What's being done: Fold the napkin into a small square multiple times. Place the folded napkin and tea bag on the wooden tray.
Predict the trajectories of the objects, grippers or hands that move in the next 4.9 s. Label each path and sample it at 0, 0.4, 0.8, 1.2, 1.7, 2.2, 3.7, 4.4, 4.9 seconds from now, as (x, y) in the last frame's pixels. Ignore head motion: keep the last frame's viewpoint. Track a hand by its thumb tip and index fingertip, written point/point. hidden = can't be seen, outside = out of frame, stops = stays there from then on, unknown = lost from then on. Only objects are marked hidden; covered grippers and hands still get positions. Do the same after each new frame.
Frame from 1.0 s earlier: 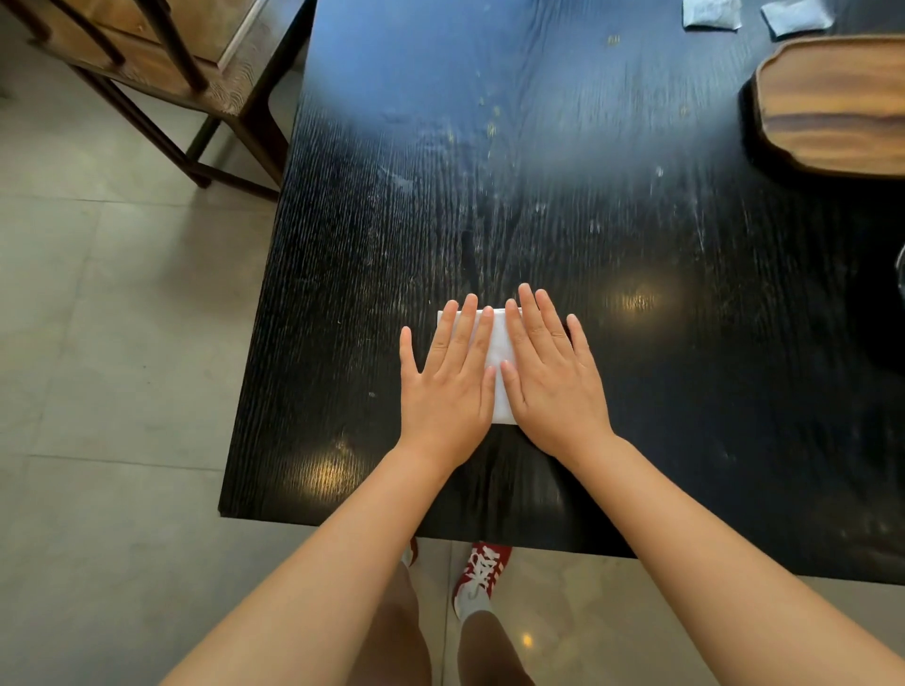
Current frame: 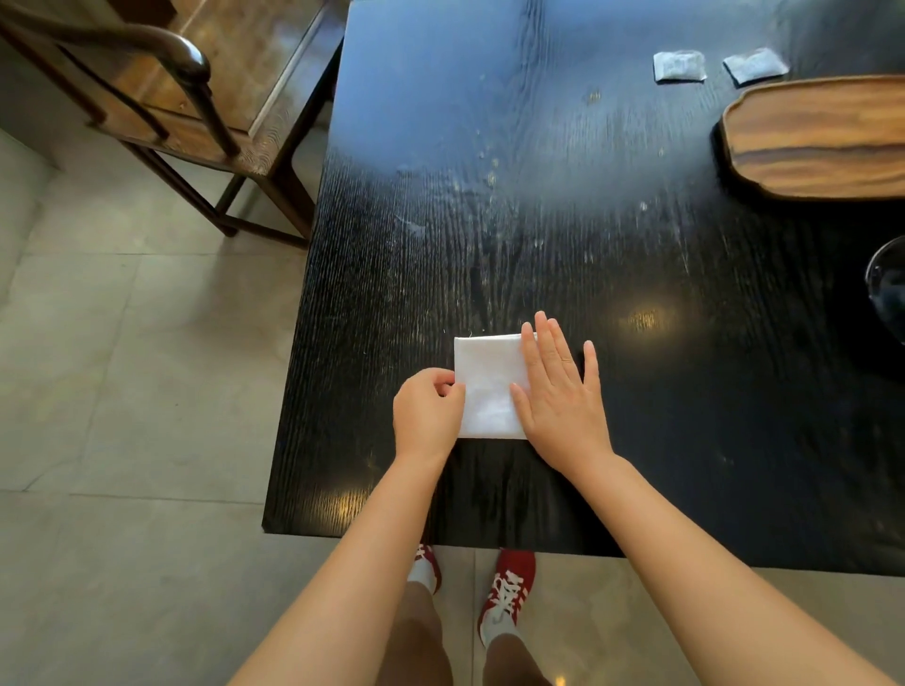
white folded napkin: (502, 386) (521, 379) (544, 386) (606, 416) (722, 383) (706, 326) (828, 131) (821, 139) (812, 142)
left hand: (455, 383)/(461, 379) (480, 378)/(482, 371) (493, 381)/(496, 370) (531, 413)/(526, 393) (606, 361)/(607, 347) (625, 310)/(624, 295) (775, 138)/(787, 126) (822, 156)/(801, 111) (730, 48)/(723, 45)
right hand: (520, 381)/(537, 326) (557, 380)/(588, 353) (578, 400)/(565, 398) (687, 424)/(663, 401) (828, 406)/(803, 378) (799, 334)/(806, 319) (876, 128)/(876, 124) (860, 141)/(840, 110) (822, 61)/(824, 47)

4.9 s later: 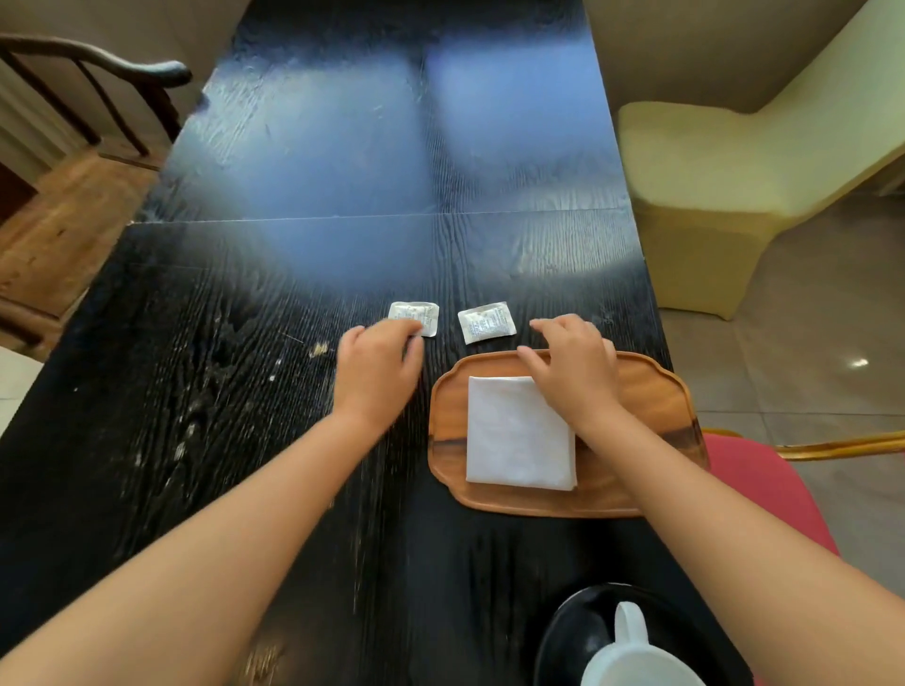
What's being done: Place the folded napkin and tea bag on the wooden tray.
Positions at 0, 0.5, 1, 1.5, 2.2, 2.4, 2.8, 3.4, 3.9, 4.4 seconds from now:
small tea bag sachet: (414, 318) (417, 319) (376, 343) (373, 369) (415, 388) (433, 404) (515, 434) (635, 434) (621, 429) (623, 428)
small tea bag sachet: (486, 322) (481, 322) (419, 315) (374, 373) hidden hidden hidden hidden hidden hidden
left hand: (413, 336)/(419, 325) (399, 320)/(395, 294) (358, 347)/(368, 343) (365, 381)/(373, 368) (396, 395)/(404, 401) (413, 414)/(420, 409) (488, 442)/(500, 432) (649, 481)/(639, 424) (665, 515)/(633, 449) (663, 522)/(631, 454)
right hand: (523, 345)/(536, 322) (496, 322)/(511, 312) (429, 319)/(428, 312) (383, 357)/(382, 327) (430, 408)/(430, 423) (449, 418)/(451, 391) (525, 400)/(517, 401) (626, 405)/(626, 409) (615, 405)/(609, 410) (622, 403)/(622, 404)

